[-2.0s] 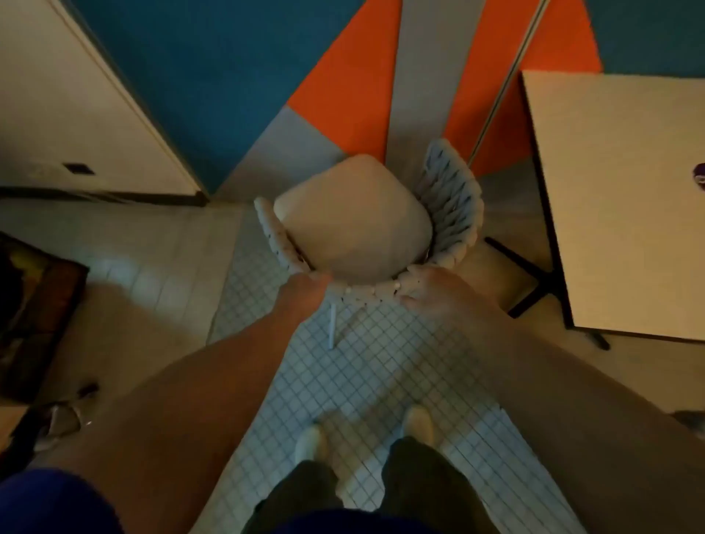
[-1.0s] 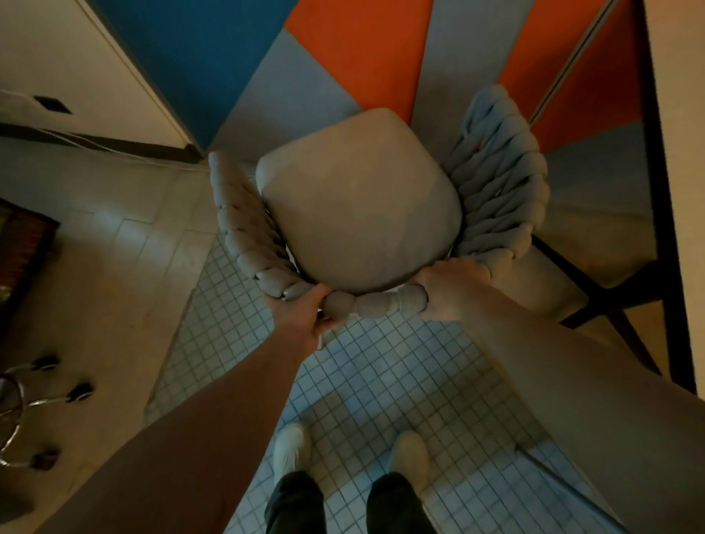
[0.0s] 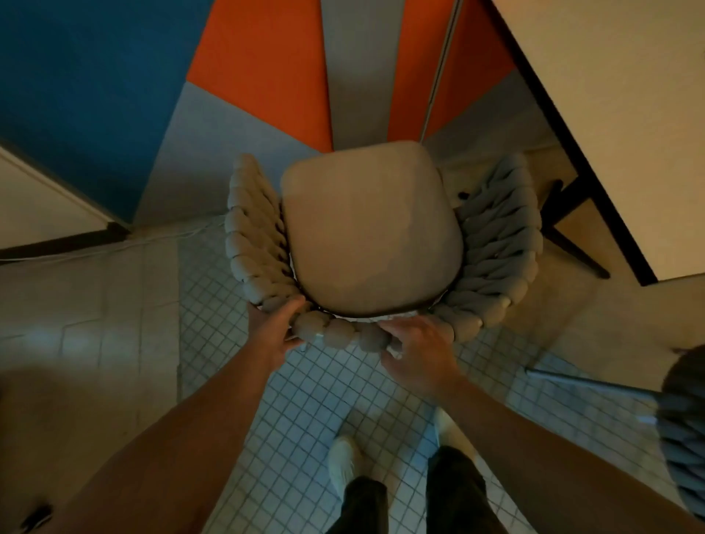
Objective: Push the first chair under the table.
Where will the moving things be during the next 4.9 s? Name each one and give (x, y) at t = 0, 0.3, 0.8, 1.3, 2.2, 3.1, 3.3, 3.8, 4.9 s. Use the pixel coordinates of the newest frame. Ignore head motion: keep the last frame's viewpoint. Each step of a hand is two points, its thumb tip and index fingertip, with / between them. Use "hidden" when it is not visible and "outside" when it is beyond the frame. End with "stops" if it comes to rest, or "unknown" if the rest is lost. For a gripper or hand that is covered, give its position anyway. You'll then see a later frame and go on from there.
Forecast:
grey woven-back chair: (374, 237) (378, 237) (392, 234) (384, 231) (372, 232) (381, 228) (373, 225) (358, 225) (356, 220)
left hand: (305, 299)/(280, 292) (324, 307)/(287, 310) (342, 308)/(308, 312) (318, 310)/(294, 302) (288, 260)/(274, 252) (292, 280)/(295, 273) (281, 271)/(288, 264) (266, 234)/(275, 226) (263, 220)/(254, 184)
right hand: (380, 347)/(377, 336) (414, 335)/(417, 352) (435, 313)/(439, 322) (422, 318)/(428, 324) (330, 331)/(333, 351) (345, 352)/(342, 317) (323, 345)/(327, 313) (278, 316)/(295, 296) (308, 292)/(317, 312)

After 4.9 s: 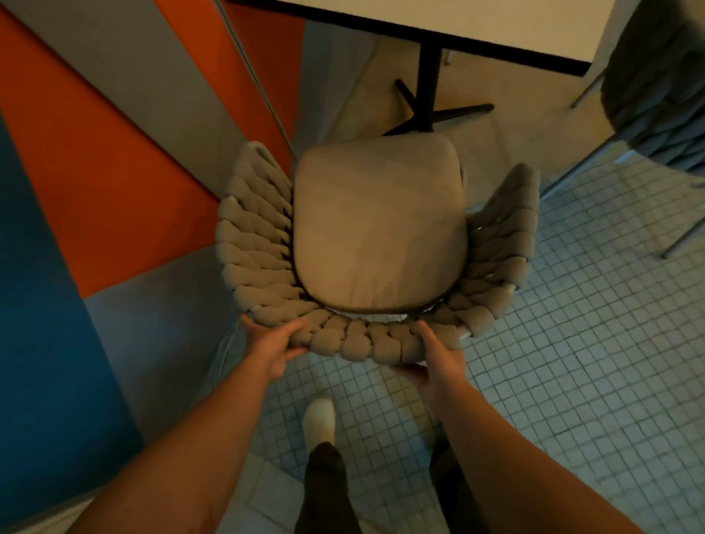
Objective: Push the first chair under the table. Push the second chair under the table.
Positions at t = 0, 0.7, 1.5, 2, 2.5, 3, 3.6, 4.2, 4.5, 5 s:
grey woven-back chair: (379, 237) (380, 233) (382, 226) (372, 234) (364, 242) (361, 244) (352, 242) (339, 222) stops
left hand: (306, 318)/(259, 304) (265, 299)/(226, 273) (253, 272)/(217, 259) (225, 273)/(210, 250) (207, 283)/(192, 257) (196, 290)/(183, 264) (152, 341)/(176, 312) (198, 378)/(230, 357) (303, 413)/(329, 386) (557, 468)/(560, 424)
right hand: (414, 321)/(426, 328) (369, 325)/(381, 332) (325, 353)/(337, 314) (295, 329)/(293, 307) (278, 341)/(277, 318) (277, 357)/(279, 334) (222, 372)/(254, 343) (260, 423)/(296, 400) (372, 466)/(401, 437) outside/(663, 495)

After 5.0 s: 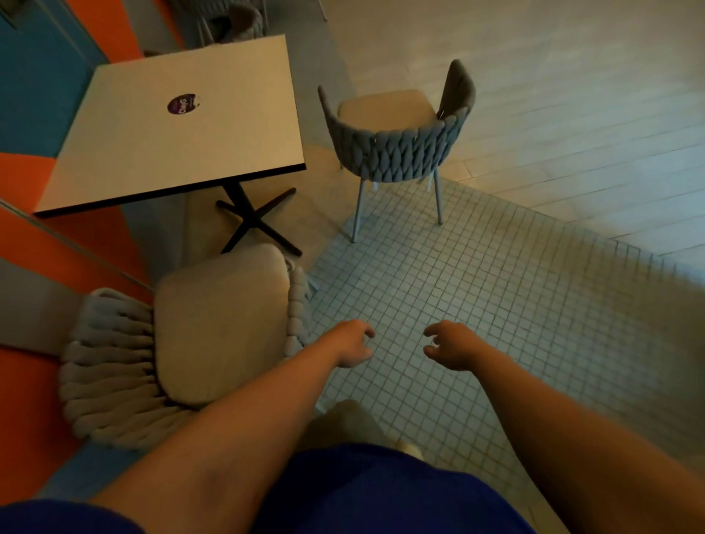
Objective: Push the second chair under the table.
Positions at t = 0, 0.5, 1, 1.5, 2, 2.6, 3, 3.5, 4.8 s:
grey woven-back chair: (391, 127) (391, 127) (391, 127) (391, 127) (395, 128) (388, 127) (380, 127) (384, 118) (379, 119)
left hand: (371, 350)/(371, 333) (399, 231)/(397, 226) (408, 159)/(404, 162) (387, 123)/(383, 141) (373, 134)/(369, 141) (381, 138)/(372, 144) (393, 137)/(382, 144) (399, 126)/(383, 128) (439, 102)/(414, 130)
right hand: (423, 349)/(427, 333) (444, 230)/(446, 223) (448, 154)/(449, 155) (432, 117)/(437, 137) (422, 125)/(423, 141) (427, 123)/(432, 132) (430, 113)/(434, 123) (441, 105)/(454, 108) (446, 101)/(438, 107)

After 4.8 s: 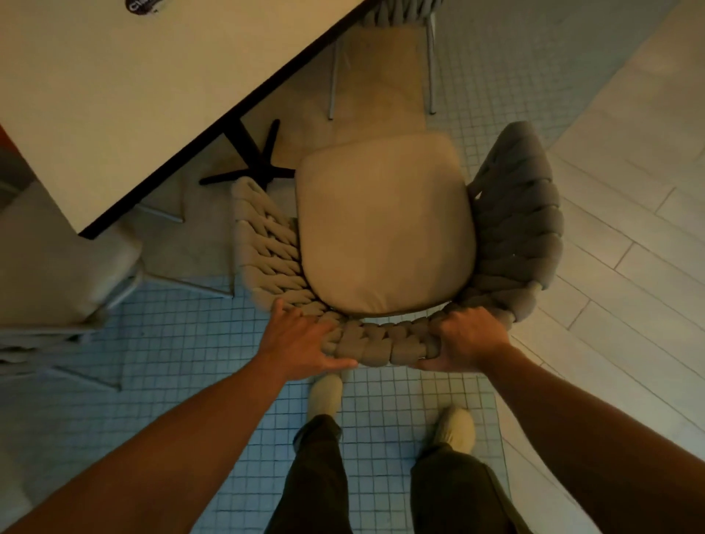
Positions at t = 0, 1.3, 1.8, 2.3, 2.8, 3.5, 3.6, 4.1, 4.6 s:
grey woven-back chair: (388, 236) (392, 225) (394, 221) (389, 219) (392, 218) (393, 224) (396, 225) (393, 244) (381, 237)
left hand: (359, 364)/(336, 328) (358, 310)/(340, 317) (381, 322)/(358, 321) (420, 318)/(395, 324) (426, 310)/(396, 308) (493, 305)/(438, 298) (498, 309)/(439, 299) (499, 335)/(439, 321) (479, 329)/(426, 313)
right hand: (407, 363)/(431, 336) (447, 304)/(460, 315) (465, 299)/(475, 302) (489, 269)/(499, 270) (507, 256)/(532, 259) (519, 283)/(508, 247) (523, 288)/(510, 251) (530, 313)/(514, 270) (511, 303)/(499, 262)

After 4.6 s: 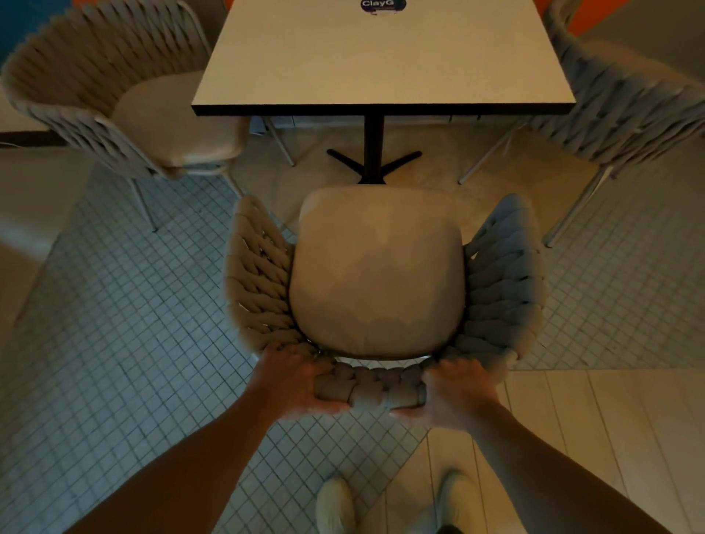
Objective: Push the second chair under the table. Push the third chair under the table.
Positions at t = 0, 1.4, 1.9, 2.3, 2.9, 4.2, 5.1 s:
grey woven-back chair: (378, 283) (410, 262) stops
grey woven-back chair: (628, 88) (628, 88) (628, 88) (628, 88) (628, 88) (636, 75) (630, 82)
left hand: (349, 408)/(339, 362) (395, 470)/(389, 436) (701, 457)/(652, 423) outside outside (655, 66)/(624, 74) outside/(682, 105)
right hand: (392, 416)/(429, 382) (519, 512)/(529, 466) outside outside outside (671, 94)/(653, 109) outside

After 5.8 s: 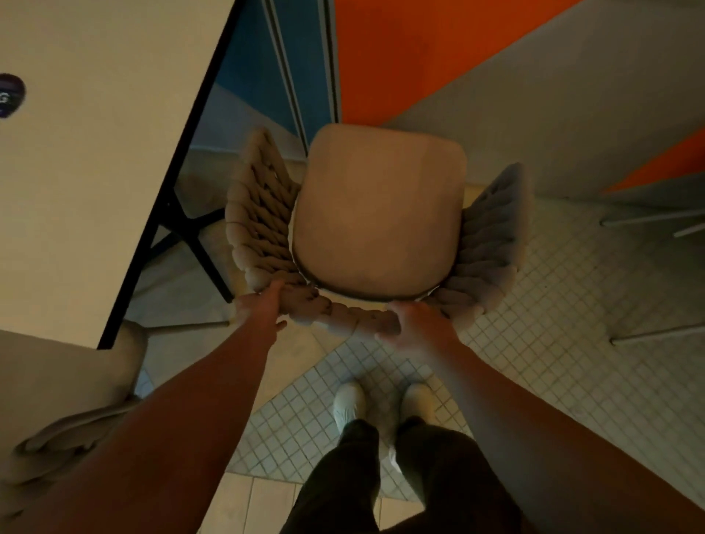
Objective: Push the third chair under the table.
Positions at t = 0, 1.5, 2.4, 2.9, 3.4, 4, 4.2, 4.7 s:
grey woven-back chair: (377, 222) (380, 222) (377, 219) (379, 214) (373, 212) (374, 212) (373, 213) (373, 204)
left hand: (286, 277)/(278, 294) (360, 312)/(336, 324) (425, 328)/(384, 300) (469, 303)/(419, 287) (505, 257)/(450, 274) (434, 289)/(424, 309) (426, 285)/(422, 299) (441, 288)/(434, 296)
right hand: (376, 331)/(388, 313) (457, 324)/(447, 306) (460, 285)/(463, 291) (486, 261)/(488, 262) (495, 206)/(494, 216) (522, 235)/(491, 224) (518, 232)/(489, 232) (519, 205)/(493, 214)

